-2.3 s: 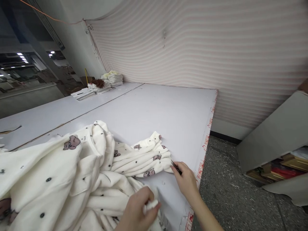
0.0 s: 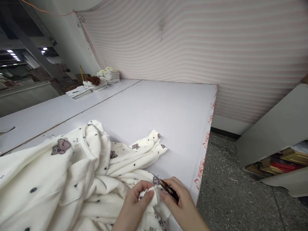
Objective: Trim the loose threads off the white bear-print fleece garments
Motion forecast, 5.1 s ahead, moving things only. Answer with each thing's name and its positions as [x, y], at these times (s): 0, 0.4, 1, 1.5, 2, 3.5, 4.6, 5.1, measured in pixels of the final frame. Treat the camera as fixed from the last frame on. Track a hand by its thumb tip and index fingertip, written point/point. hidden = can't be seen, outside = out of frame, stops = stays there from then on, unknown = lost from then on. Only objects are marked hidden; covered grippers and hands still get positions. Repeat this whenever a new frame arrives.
black thread snips: [168, 189] [167, 194] [163, 179] [176, 159] [180, 181] [167, 176] [166, 179] [169, 170]
bunch of white bear-print fleece garments: [75, 180] [74, 179] [77, 176] [79, 173] [83, 172] [78, 175] stops
left hand: [154, 189]/[154, 191] [156, 190]/[153, 192] [157, 193]/[155, 196] [159, 183]/[159, 171] [158, 180]/[157, 183] [155, 182]/[155, 182] [155, 179]/[157, 180] [160, 186]/[158, 189]
right hand: [161, 191]/[158, 187] [158, 196]/[154, 193] [161, 176]/[159, 180] [168, 156]/[166, 155] [171, 179]/[167, 165] [164, 177]/[162, 177] [159, 181]/[156, 180] [162, 166]/[159, 162]

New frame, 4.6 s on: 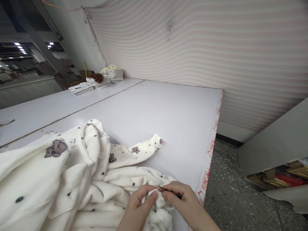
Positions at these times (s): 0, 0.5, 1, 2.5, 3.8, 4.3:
black thread snips: [169, 192] [172, 181] [171, 157] [182, 198] [176, 210] [179, 210]
bunch of white bear-print fleece garments: [75, 180] [75, 179] [77, 176] [75, 189] [64, 199] [62, 202]
left hand: [157, 191]/[160, 191] [162, 199]/[159, 201] [156, 200]/[161, 187] [161, 202]/[163, 194] [162, 206]/[163, 205] [163, 208]/[166, 209]
right hand: [162, 193]/[158, 192] [165, 176]/[162, 171] [169, 153]/[170, 155] [174, 205]/[170, 193] [169, 213]/[164, 202] [170, 214]/[165, 208]

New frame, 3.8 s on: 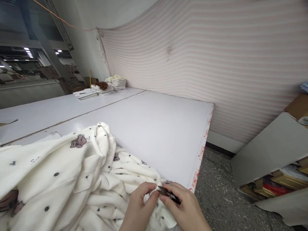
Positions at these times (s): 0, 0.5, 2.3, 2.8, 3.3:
black thread snips: [168, 194] [171, 194] [153, 183] [168, 166] hidden
bunch of white bear-print fleece garments: [82, 181] [81, 183] outside hidden [84, 186]
left hand: [158, 190]/[158, 191] [158, 192]/[161, 194] outside unknown
right hand: [163, 196]/[160, 189] [164, 196]/[160, 193] [153, 189]/[152, 180] [160, 170]/[159, 164] [98, 161]/[89, 162]

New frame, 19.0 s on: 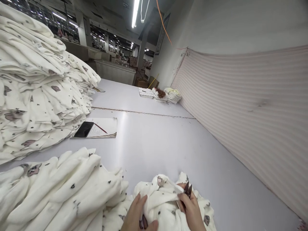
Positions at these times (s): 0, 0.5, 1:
black thread snips: [188, 191] [170, 176] [171, 187]
bunch of white bear-print fleece garments: [164, 205] [164, 203] [156, 212]
right hand: [177, 188]/[178, 193] [163, 173]/[162, 167] [164, 187]/[164, 194]

